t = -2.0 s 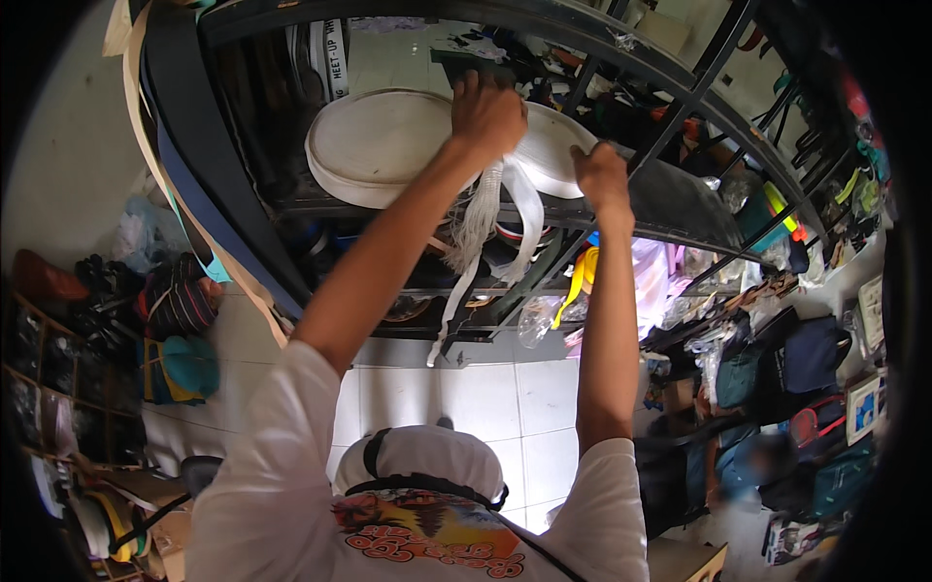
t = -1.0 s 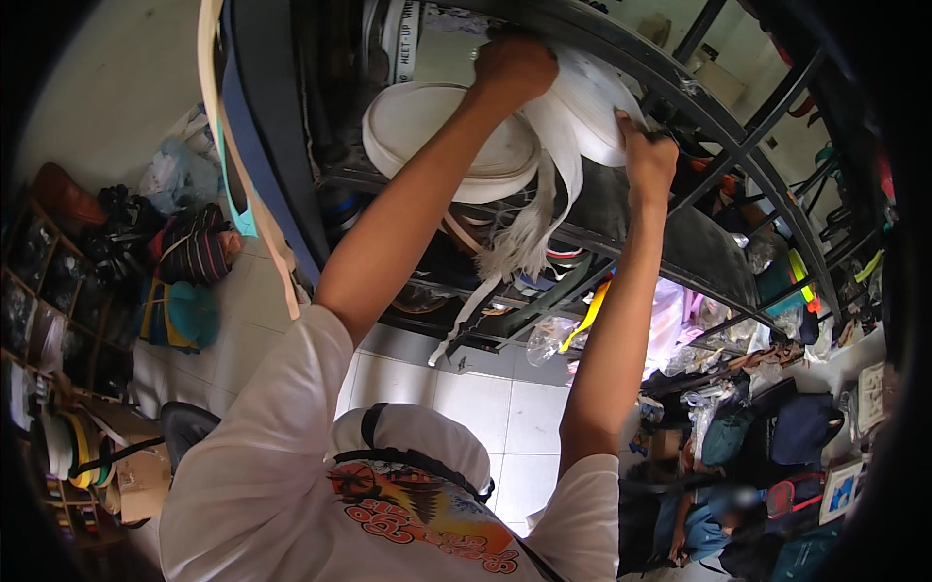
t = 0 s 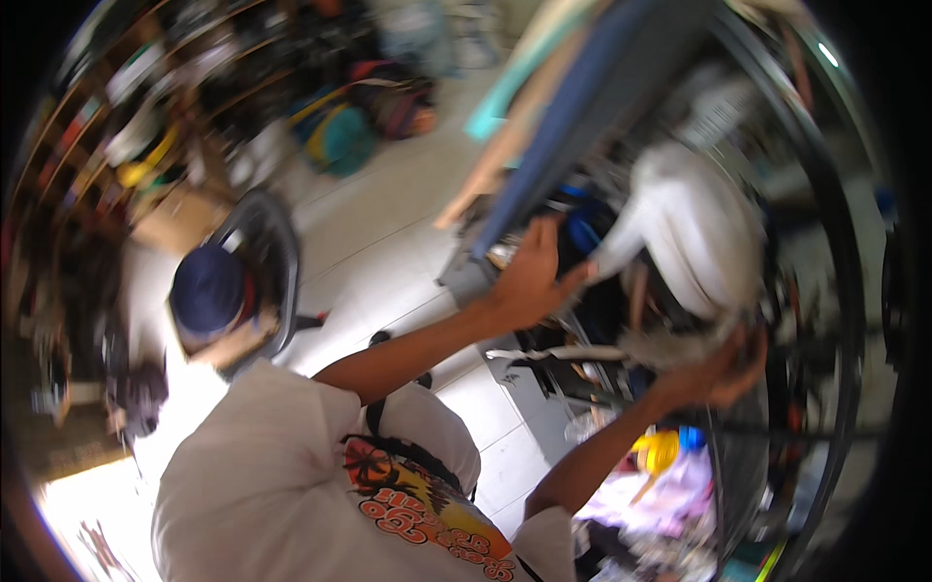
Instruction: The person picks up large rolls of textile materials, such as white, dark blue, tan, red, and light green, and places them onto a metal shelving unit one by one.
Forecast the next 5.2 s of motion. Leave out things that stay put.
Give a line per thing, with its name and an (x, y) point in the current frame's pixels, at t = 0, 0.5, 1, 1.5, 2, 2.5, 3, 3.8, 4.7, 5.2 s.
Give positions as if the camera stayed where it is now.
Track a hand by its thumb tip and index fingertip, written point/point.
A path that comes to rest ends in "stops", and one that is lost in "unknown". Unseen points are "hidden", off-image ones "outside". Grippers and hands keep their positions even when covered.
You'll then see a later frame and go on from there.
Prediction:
large dark blue webbing roll: (208, 288) (208, 288) (208, 288) (210, 285) (216, 288) (206, 284) (172, 277) (236, 283) (482, 451) outside
left hand: (586, 268)/(554, 220) (287, 329)/(289, 333) (231, 343)/(231, 346) (214, 314)/(203, 327) (202, 322)/(199, 330) (193, 320)/(195, 327) (151, 308)/(156, 313) (196, 237)/(205, 218) (432, 378)/(406, 340) (570, 518)/(557, 462)
right hand: (737, 324)/(755, 327) (367, 308)/(367, 300) (275, 326)/(281, 302) (257, 269)/(276, 241) unknown

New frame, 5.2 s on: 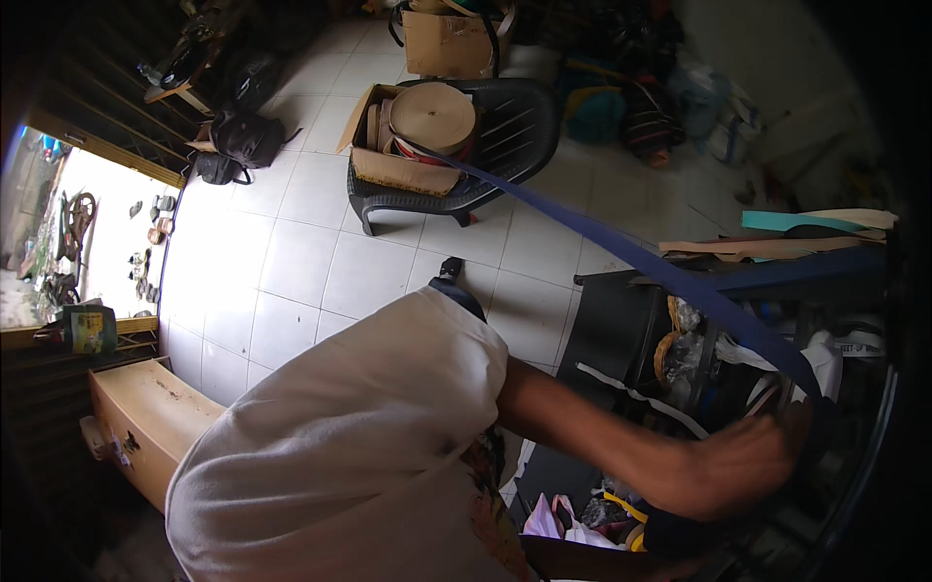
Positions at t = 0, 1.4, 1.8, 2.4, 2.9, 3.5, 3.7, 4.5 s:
large dark blue webbing roll: (735, 502) outside outside (664, 546) (627, 541) (636, 513) (668, 505) (636, 509)
left hand: (752, 475)/(790, 417) outside/(741, 569) (715, 568)/(733, 541) (714, 501)/(697, 469) (681, 523)/(675, 472) (690, 489)/(680, 442) (697, 469)/(683, 435) (686, 483)/(690, 438)

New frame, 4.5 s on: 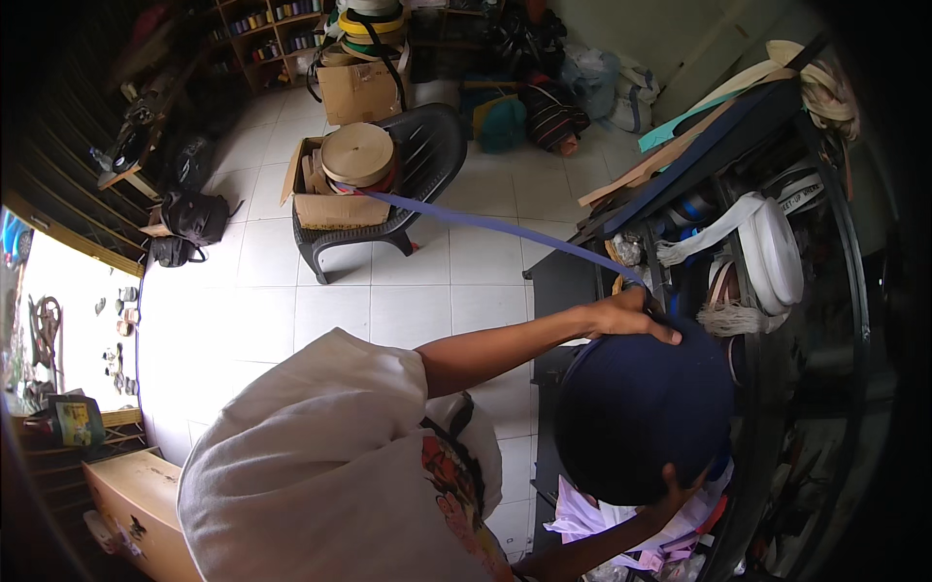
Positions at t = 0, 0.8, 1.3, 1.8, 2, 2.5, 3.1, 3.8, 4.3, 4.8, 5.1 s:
large dark blue webbing roll: (645, 410) (645, 421) (658, 411) (615, 432) (644, 422) (653, 427) (674, 428) (653, 446) (675, 429) (637, 456) (607, 469)
left hand: (674, 346)/(662, 320) (676, 369)/(664, 349) (673, 351)/(662, 340) (663, 379)/(652, 360) (674, 357)/(659, 343) (677, 367)/(660, 356) (702, 369)/(685, 361) (695, 396)/(678, 368) (690, 380)/(670, 358) (688, 402)/(669, 385) (667, 431)/(665, 404)
right hand: (664, 466)/(710, 446) (636, 498)/(648, 475) (651, 471)/(683, 462) (660, 487)/(684, 454) (638, 496)/(653, 482) (655, 486)/(677, 473) (683, 481)/(705, 479) (676, 496)/(708, 473) (658, 482)/(674, 497) (659, 510)/(700, 481) (641, 513)/(689, 464)

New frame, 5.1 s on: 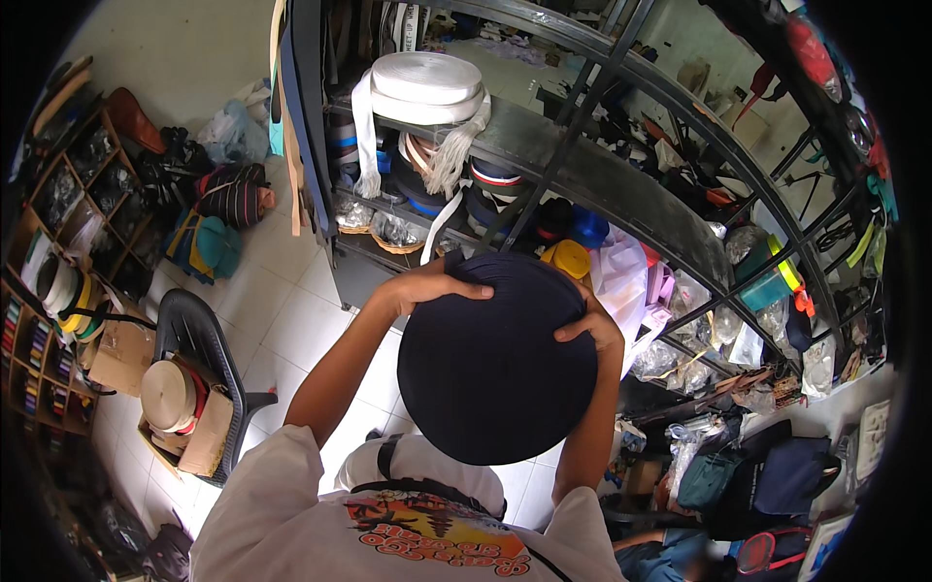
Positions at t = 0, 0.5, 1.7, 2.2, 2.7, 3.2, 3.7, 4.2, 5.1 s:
large dark blue webbing roll: (498, 358) (499, 368) (513, 302) (607, 271) (631, 200) (606, 184) (592, 177) (602, 163) (602, 163)
left hand: (488, 288)/(474, 270) (502, 302)/(488, 288) (469, 249)/(445, 254) (580, 206)/(567, 217) (604, 151)/(594, 159) (575, 137)/(558, 138) (565, 138)/(552, 133) (651, 222)/(636, 212) (234, 388)/(242, 392)
right hand: (563, 342)/(547, 269) (560, 343)/(544, 281) (577, 325)/(594, 290) (676, 285)/(671, 275) (687, 200)/(676, 201) (657, 184)/(654, 189) (637, 176)/(641, 184) (674, 173)/(674, 172) (266, 386)/(265, 379)

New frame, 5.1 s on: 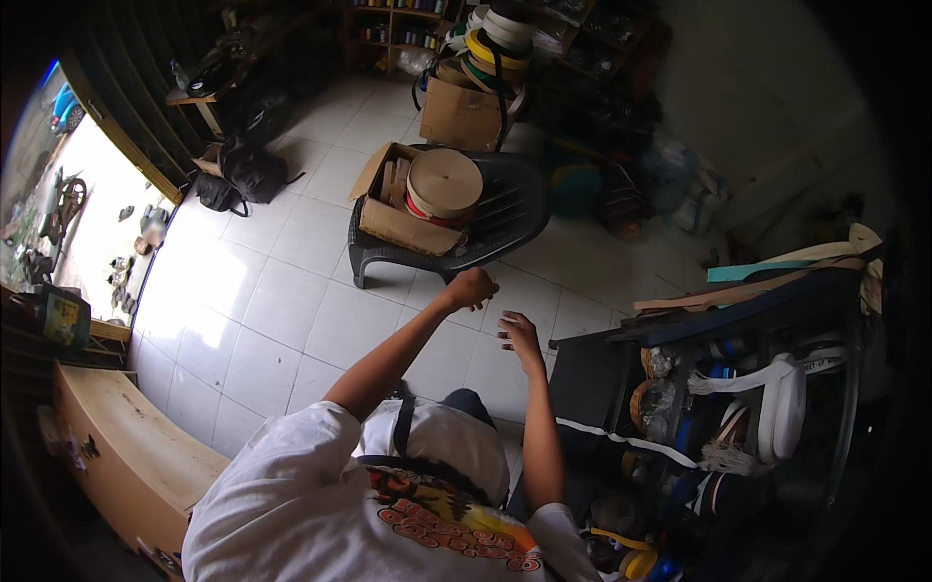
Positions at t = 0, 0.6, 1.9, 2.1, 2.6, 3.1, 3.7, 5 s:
tan webbing roll: (444, 182) (440, 183) (498, 166) (541, 194) (623, 477) outside outside (727, 578)
left hand: (497, 289)/(492, 296) (418, 208)/(399, 207) (464, 148)/(463, 144) (507, 162)/(509, 162) (633, 424)/(644, 406) outside/(717, 578) outside/(744, 559) (463, 333)/(456, 336)
right hand: (503, 321)/(505, 314) (468, 219)/(489, 209) (534, 205)/(537, 210) (566, 244)/(565, 248) (580, 540)/(581, 531) outside outside (488, 370)/(488, 366)

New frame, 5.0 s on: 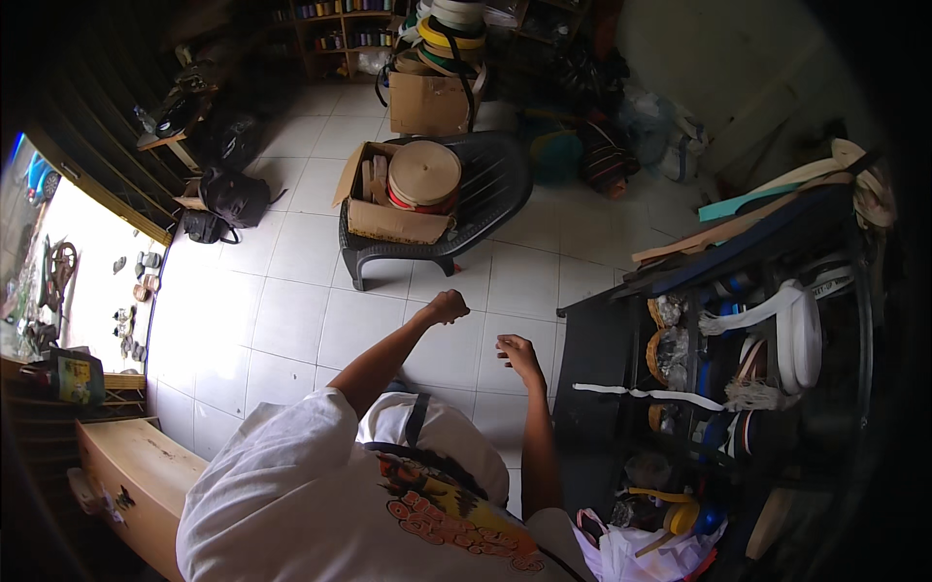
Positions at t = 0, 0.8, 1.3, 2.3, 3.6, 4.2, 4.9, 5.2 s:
tan webbing roll: (424, 172) (425, 174) (426, 180) (429, 178) (579, 338) (706, 566) (782, 537) (781, 520)
left hand: (468, 311)/(461, 316) (407, 197)/(391, 186) (405, 195)/(384, 189) (394, 192)/(380, 190) (582, 285)/(594, 279) (743, 515)/(748, 498) (814, 511)/(813, 496) (794, 496)/(802, 474)
right hand: (498, 343)/(497, 339) (449, 196)/(474, 187) (445, 187)/(462, 184) (452, 170)/(457, 178) (590, 399)/(599, 401) outside outside/(768, 575) (779, 557)/(780, 544)

